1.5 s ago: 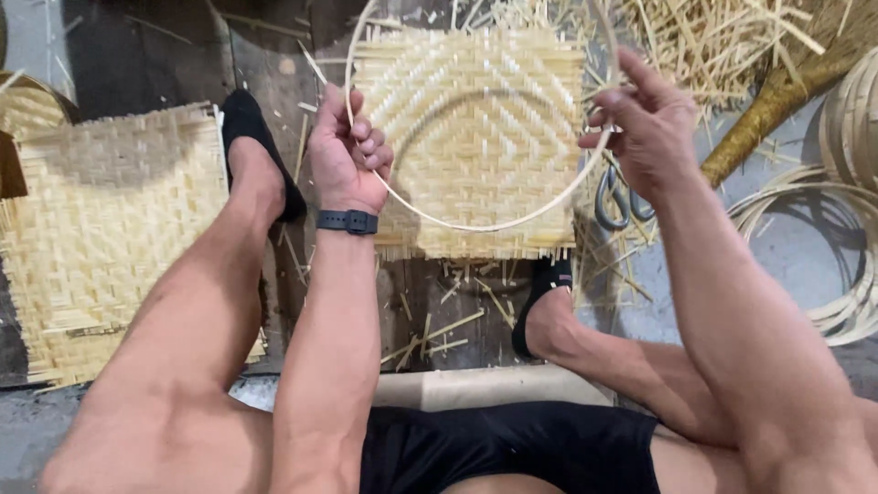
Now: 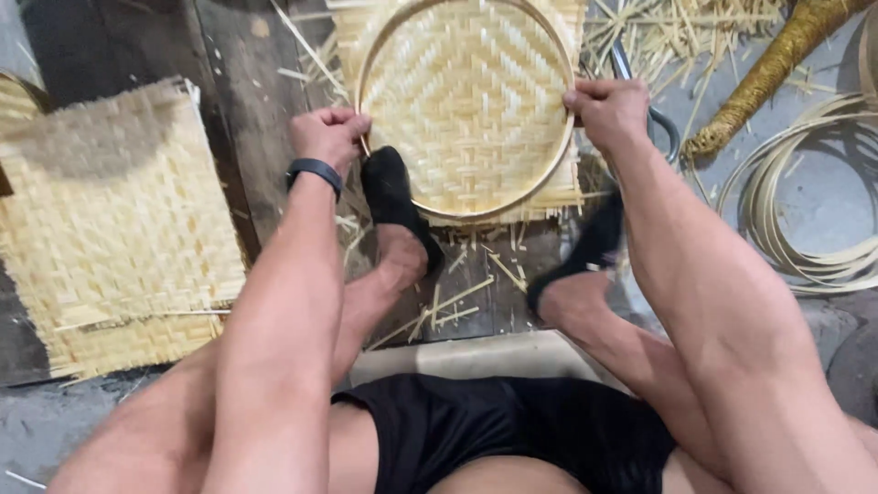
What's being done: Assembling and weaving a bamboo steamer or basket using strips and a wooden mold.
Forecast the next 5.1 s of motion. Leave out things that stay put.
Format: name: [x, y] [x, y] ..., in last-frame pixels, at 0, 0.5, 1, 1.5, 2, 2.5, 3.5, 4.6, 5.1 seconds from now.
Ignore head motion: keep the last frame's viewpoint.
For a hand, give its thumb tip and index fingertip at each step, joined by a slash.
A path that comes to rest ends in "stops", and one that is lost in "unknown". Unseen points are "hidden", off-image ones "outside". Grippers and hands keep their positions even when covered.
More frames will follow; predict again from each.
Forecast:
thin bamboo hoop: [466, 106] [472, 116] [467, 136] [469, 139] [467, 131] [459, 140] [479, 106] hidden hidden
woven bamboo mat: [464, 103] [471, 109] [481, 121] [468, 139] [465, 132] [458, 137] [477, 98] [474, 143] [473, 146]
round wooden mold: hidden hidden hidden hidden hidden hidden [476, 62] [478, 140] [478, 143]
gray-handled scissors: [634, 103] [634, 103] [634, 103] [634, 103] [634, 103] [634, 103] [634, 103] [608, 167] [589, 130]
left hand: [368, 123]/[359, 120] [399, 65]/[380, 40] [457, 9]/outside [446, 17]/[432, 27] [438, 1]/[421, 23] [367, 48]/[366, 42] [273, 83]/[321, 66] [540, 134]/[486, 82] [532, 147]/[491, 82]
right hand: [566, 101]/[572, 90] [512, 158]/[525, 109] [461, 155]/[458, 110] [501, 15]/[501, 23] [533, 22]/[531, 65] [572, 20]/[579, 21] [652, 63]/[598, 66] [602, 188]/[625, 170] [584, 147]/[609, 141]

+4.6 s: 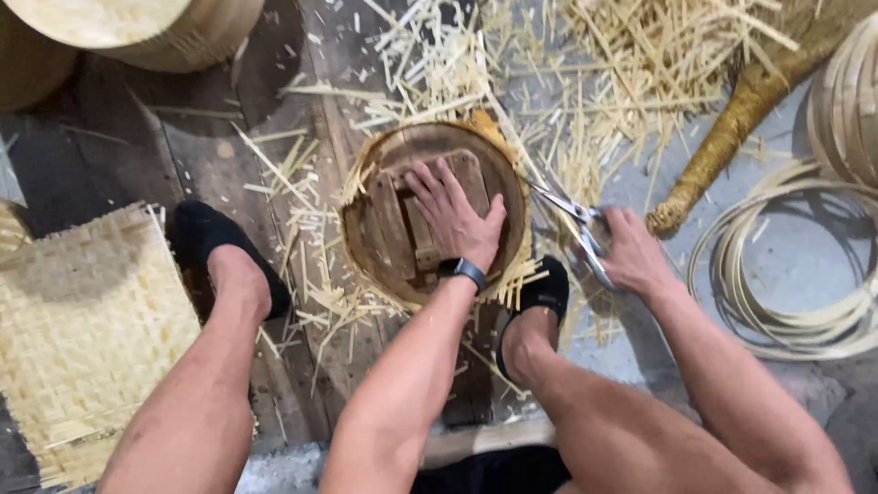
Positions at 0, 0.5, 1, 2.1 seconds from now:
gray-handled scissors: [579, 224] [555, 187] [524, 175] [533, 175]
left hand: [500, 200]/[436, 159] [494, 213]/[440, 159] [490, 241]/[466, 169] [497, 243]/[441, 198]
right hand: [574, 247]/[600, 225] [552, 206]/[579, 196] [538, 190]/[565, 167] [546, 185]/[564, 174]

